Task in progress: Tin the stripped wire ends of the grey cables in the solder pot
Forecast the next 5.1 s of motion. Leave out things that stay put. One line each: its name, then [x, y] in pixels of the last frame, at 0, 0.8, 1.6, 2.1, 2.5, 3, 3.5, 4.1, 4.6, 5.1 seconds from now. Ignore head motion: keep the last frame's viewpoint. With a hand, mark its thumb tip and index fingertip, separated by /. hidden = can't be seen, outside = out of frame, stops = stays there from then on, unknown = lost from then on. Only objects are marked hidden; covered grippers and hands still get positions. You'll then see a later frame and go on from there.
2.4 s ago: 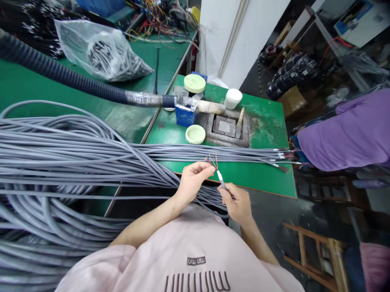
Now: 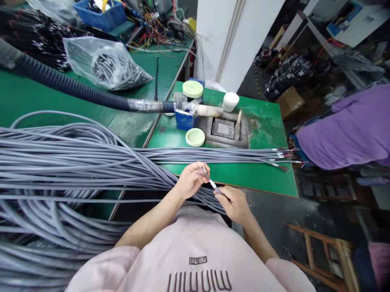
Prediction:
grey cable with stripped wire ends: [217, 190] [228, 174] [230, 177] [232, 173] [239, 169] [239, 169] [229, 176] [233, 171] [238, 169] [238, 169]
left hand: [208, 171]/[208, 171] [220, 172]/[217, 174] [199, 167]/[202, 163] stops
right hand: [217, 193]/[213, 196] [222, 174]/[218, 171] [198, 133]/[200, 136] [204, 128]/[206, 132] [228, 127]/[229, 129] [228, 127]/[228, 130] [198, 131]/[200, 136] [210, 125]/[211, 130] [228, 127]/[229, 129] [227, 127]/[228, 131]

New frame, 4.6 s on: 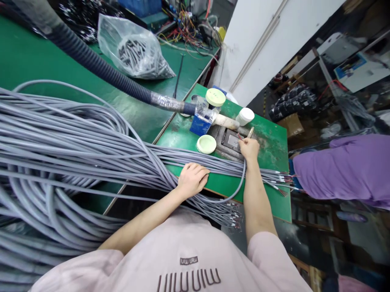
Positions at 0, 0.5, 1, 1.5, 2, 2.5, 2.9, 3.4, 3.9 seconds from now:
grey cable with stripped wire ends: [241, 184] [242, 184] [227, 197] [229, 206] [224, 203] [226, 210] [219, 206] [260, 201] [264, 187]
left hand: [207, 175]/[210, 173] [207, 175]/[210, 172] [215, 180]/[214, 174] [222, 188]/[225, 188] [221, 186]/[222, 189] [227, 198]/[225, 199] [218, 185]/[219, 186] [217, 188]/[222, 189] [203, 173]/[204, 172]
right hand: [239, 141]/[239, 143] [239, 141]/[239, 145] [221, 171]/[221, 177] [226, 184]/[223, 176] [223, 187]/[223, 175] [223, 182]/[221, 185] [231, 186]/[226, 181] [253, 176]/[254, 165] [248, 141]/[241, 138]

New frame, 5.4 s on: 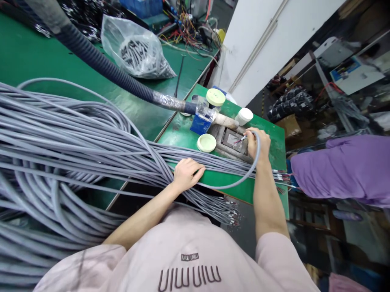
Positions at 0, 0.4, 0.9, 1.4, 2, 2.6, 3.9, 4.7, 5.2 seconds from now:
grey cable with stripped wire ends: [252, 169] [246, 164] [266, 183] [247, 236] [228, 236] [233, 220] [236, 239] [226, 227] [215, 224]
left hand: [204, 169]/[204, 168] [204, 168]/[204, 169] [204, 169]/[205, 169] [237, 204]/[239, 200] [236, 216]/[228, 220] [235, 210]/[231, 215] [248, 214]/[234, 217] [236, 266]/[232, 248] unknown
right hand: [247, 132]/[244, 132] [243, 130]/[240, 131] [254, 143]/[248, 139] [237, 223]/[235, 212] [237, 236]/[233, 239] [236, 225]/[230, 216] [240, 224]/[232, 224] [246, 230]/[243, 231] [199, 192]/[200, 199]

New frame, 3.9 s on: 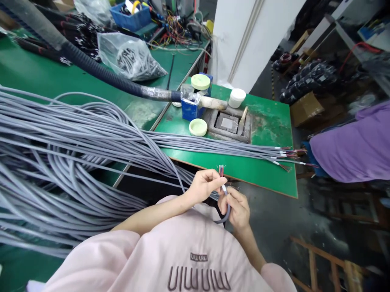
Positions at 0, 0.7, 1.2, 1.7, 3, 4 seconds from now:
grey cable with stripped wire ends: [228, 211] [229, 210] [217, 207] hidden hidden hidden
left hand: [228, 179]/[218, 185] [202, 214]/[208, 207] unknown
right hand: [227, 194]/[220, 195] [247, 210]/[246, 212] [200, 178]/[202, 185] unknown

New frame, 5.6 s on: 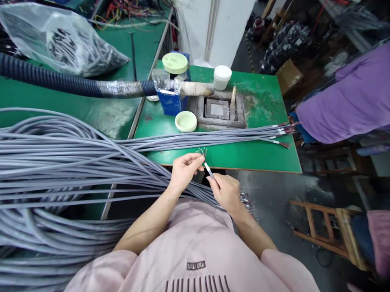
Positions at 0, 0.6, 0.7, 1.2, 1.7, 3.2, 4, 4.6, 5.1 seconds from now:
grey cable with stripped wire ends: [211, 174] [216, 193] [215, 194] [226, 197] [225, 192] [224, 151] [245, 147] [244, 144] [225, 151]
left hand: [205, 157]/[204, 158] [205, 164]/[204, 163] [206, 165]/[205, 164] [212, 169]/[210, 169] [211, 171]/[209, 172] [194, 156]/[196, 151] stops
right hand: [209, 177]/[211, 183] [206, 174]/[201, 177] [208, 173]/[202, 175] [213, 167]/[210, 165] [208, 164]/[210, 168] [186, 116]/[189, 119] [219, 105]/[221, 106] [216, 104]/[218, 105] [198, 113]/[208, 118]

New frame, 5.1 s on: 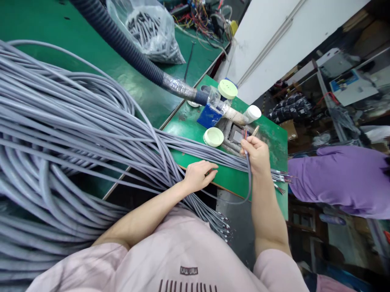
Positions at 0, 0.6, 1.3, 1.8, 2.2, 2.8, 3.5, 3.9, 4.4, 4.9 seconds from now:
grey cable with stripped wire ends: [250, 180] [228, 190] [228, 191] [230, 193] [230, 188] [235, 185] [241, 189] [249, 178] [254, 178] [252, 177]
left hand: [216, 170]/[218, 168] [220, 162]/[214, 167] [221, 164]/[217, 168] [224, 165]/[220, 168] [219, 162]/[216, 159] [220, 164]/[219, 158] [215, 172]/[215, 171] stops
right hand: [240, 139]/[244, 146] [224, 161]/[222, 166] [223, 166]/[223, 166] [228, 159]/[226, 161] [222, 155]/[221, 157] [224, 146]/[224, 148] [218, 135]/[218, 137] [229, 133]/[231, 135] [244, 135]/[246, 135] [244, 136]/[244, 135]

